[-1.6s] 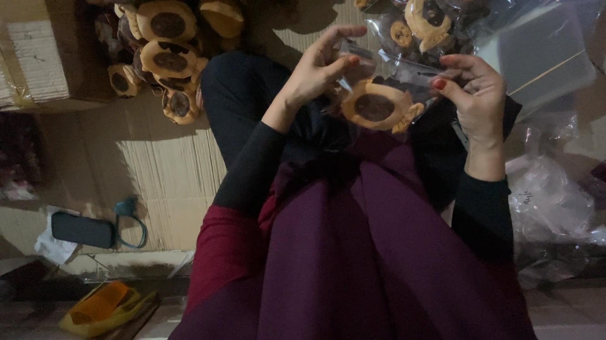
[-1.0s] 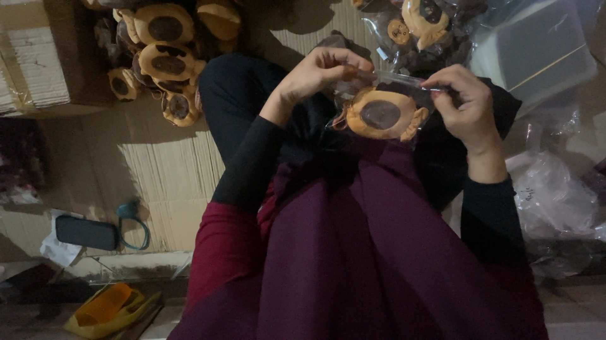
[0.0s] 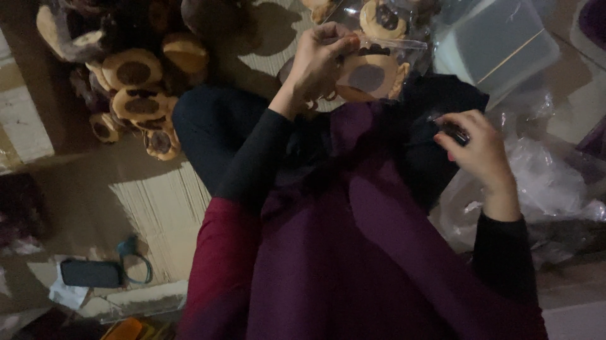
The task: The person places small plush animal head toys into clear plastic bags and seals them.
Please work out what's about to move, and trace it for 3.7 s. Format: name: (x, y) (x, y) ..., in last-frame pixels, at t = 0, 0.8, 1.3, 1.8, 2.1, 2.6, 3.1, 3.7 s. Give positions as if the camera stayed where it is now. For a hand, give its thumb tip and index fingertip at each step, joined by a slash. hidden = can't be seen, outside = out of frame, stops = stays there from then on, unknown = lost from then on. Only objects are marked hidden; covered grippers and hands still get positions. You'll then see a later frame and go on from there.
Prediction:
bagged orange plush toy: (369, 76) (356, 91) (356, 69) (359, 77) (353, 78) (357, 29) outside (282, 22)
white hanger strip with bagged toys: (383, 19) (406, 18) (382, 12) (366, 11) (367, 12) (364, 75) (319, 41) (319, 57)
metal and pink stapler: (453, 130) outside (413, 9) (399, 26) (392, 34) (389, 56) (388, 69) (394, 55)
left hand: (357, 38)/(351, 45) (357, 57)/(355, 64) (339, 44)/(346, 38) (345, 51)/(350, 6) (356, 45)/(343, 39) outside outside (253, 6)/(249, 17)
right hand: (444, 136)/(447, 117) outside (392, 31)/(408, 20) (389, 38)/(383, 28) (389, 39)/(382, 27) (407, 15)/(399, 14) (373, 46)/(364, 40) (412, 36)/(393, 39)

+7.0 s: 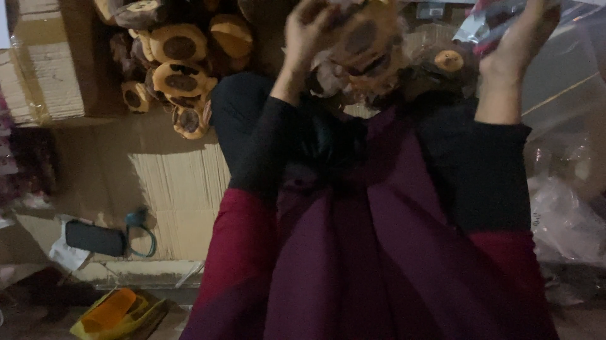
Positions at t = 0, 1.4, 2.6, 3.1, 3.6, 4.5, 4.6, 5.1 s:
bagged orange plush toy: (363, 36) (334, 17) stops
white hanger strip with bagged toys: (371, 72) (359, 57) stops
metal and pink stapler: hidden (462, 61) hidden (322, 103) stops
brown plush animal head toy: (327, 76) hidden (328, 78) (338, 115) (362, 128) (445, 172) (437, 173) (438, 175)
left hand: (334, 11)/(334, 8) (312, 58)/(308, 52) (316, 77)/(319, 69) (334, 94)/(349, 98) (362, 124)/(359, 102) (486, 90)/(481, 74) (495, 85)/(484, 60) (490, 68)/(478, 62)

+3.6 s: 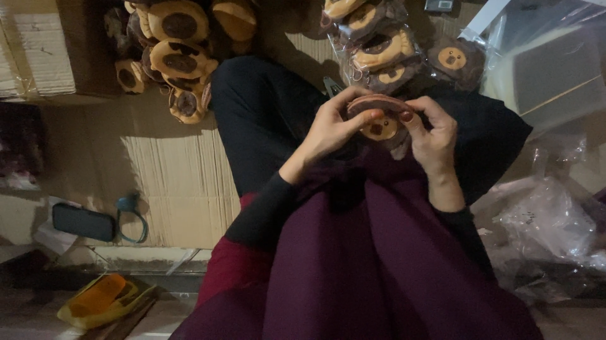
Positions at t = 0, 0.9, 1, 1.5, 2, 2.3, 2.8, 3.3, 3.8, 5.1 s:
brown plush animal head toy: (381, 120) (446, 171) (436, 171) (434, 174) (436, 172) (487, 162) (523, 137) (437, 166) (489, 155) (548, 144)
clear plastic bag: hidden hidden hidden hidden (518, 83) (511, 84) (544, 56) (424, 157) (396, 131) (424, 131)
left hand: (382, 116)/(379, 93) (507, 87)/(502, 71) (514, 83)/(504, 57) (508, 66)/(496, 59) (524, 60)/(515, 63) (510, 46)/(508, 46) (543, 17)/(541, 14) (411, 140)/(413, 148) (367, 130)/(377, 122) (384, 135)/(396, 126)
right hand: (401, 112)/(404, 107) (490, 159)/(485, 159) (479, 165)/(475, 163) (482, 168)/(468, 167) (485, 168)/(469, 165) (540, 161)/(529, 155) (591, 125)/(575, 130) (453, 146)/(463, 149) (519, 147)/(517, 142) (573, 119)/(596, 110)

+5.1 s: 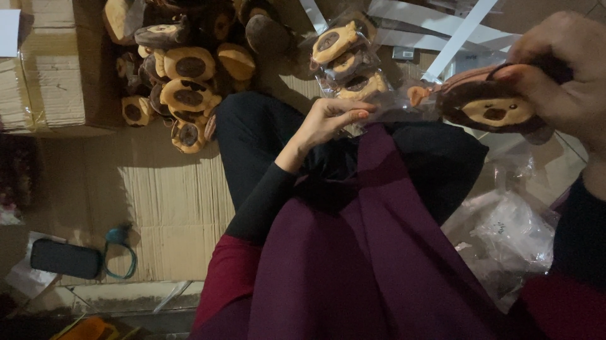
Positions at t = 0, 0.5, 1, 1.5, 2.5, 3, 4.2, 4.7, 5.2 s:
brown plush animal head toy: (492, 106) (489, 113) (445, 112) (403, 117) (397, 131) (379, 129) (368, 115) (378, 153) (381, 147)
clear plastic bag: (398, 109) (398, 110) (408, 123) (403, 124) (384, 134) (378, 128) (380, 109) (387, 132) (390, 131)
left hand: (366, 115)/(374, 108) (369, 117)/(378, 109) (383, 135)/(396, 123) (388, 125)/(397, 111) (311, 87)/(371, 94) (372, 134)/(376, 105) (373, 121)/(363, 108) (352, 117)/(364, 97) (378, 122)/(373, 118)
right hand: (501, 68)/(516, 64) (490, 80)/(507, 77) (442, 86)/(454, 78) (426, 112)/(417, 91) (421, 132)/(423, 111) (400, 147)/(400, 140) (425, 144)/(418, 115) (394, 140)/(401, 131) (407, 135)/(406, 125)

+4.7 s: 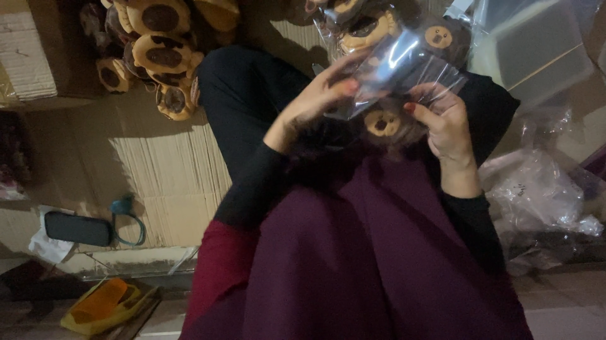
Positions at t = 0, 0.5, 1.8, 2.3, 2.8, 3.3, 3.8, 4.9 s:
brown plush animal head toy: (386, 123) (389, 116) (388, 106) (394, 106) (396, 119) (388, 130) (385, 131) (381, 135)
clear plastic bag: (398, 96) (401, 96) (396, 88) (400, 88) (400, 105) (393, 112) (391, 118) (383, 127)
left hand: (354, 83)/(369, 53) (386, 86)/(380, 81) (384, 74)/(375, 75) (388, 75)/(381, 76) (377, 72)/(392, 73) (361, 75)/(380, 60) (363, 85)/(369, 79) (357, 94)/(370, 92)
right hand: (406, 105)/(415, 94) (422, 100)/(421, 87) (417, 109)/(420, 101) (447, 104)/(441, 101) (452, 86)/(457, 83) (458, 91)/(460, 85) (444, 108)/(451, 93) (420, 106)/(426, 97)

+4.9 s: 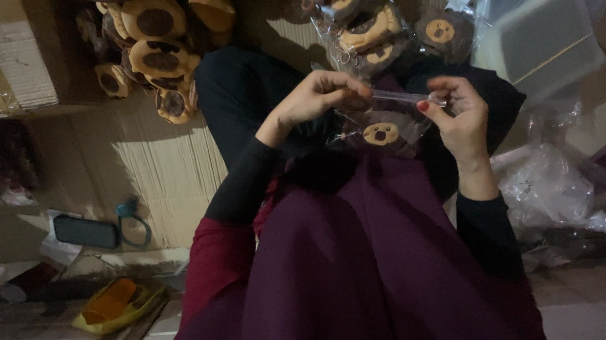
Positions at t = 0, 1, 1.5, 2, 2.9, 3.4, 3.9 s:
bagged orange plush toy: hidden (342, 14) (366, 39) (362, 28) (360, 17) (369, 9) hidden
white hanger strip with bagged toys: (365, 26) (357, 54) (366, 57) (365, 52) (366, 44) (372, 37) (380, 48)
metal and pink stapler: (317, 67) (317, 67) (317, 67) (317, 67) (333, 94) (474, 10) outside
brown plush animal head toy: (383, 132) (394, 126) (374, 10) outside outside outside (401, 14)
clear plastic bag: (384, 125) (391, 123) (371, 8) outside outside outside (401, 9)
left hand: (356, 92)/(370, 89) outside outside outside outside outside outside
right hand: (422, 102)/(428, 92) (427, 93)/(430, 88) outside unknown

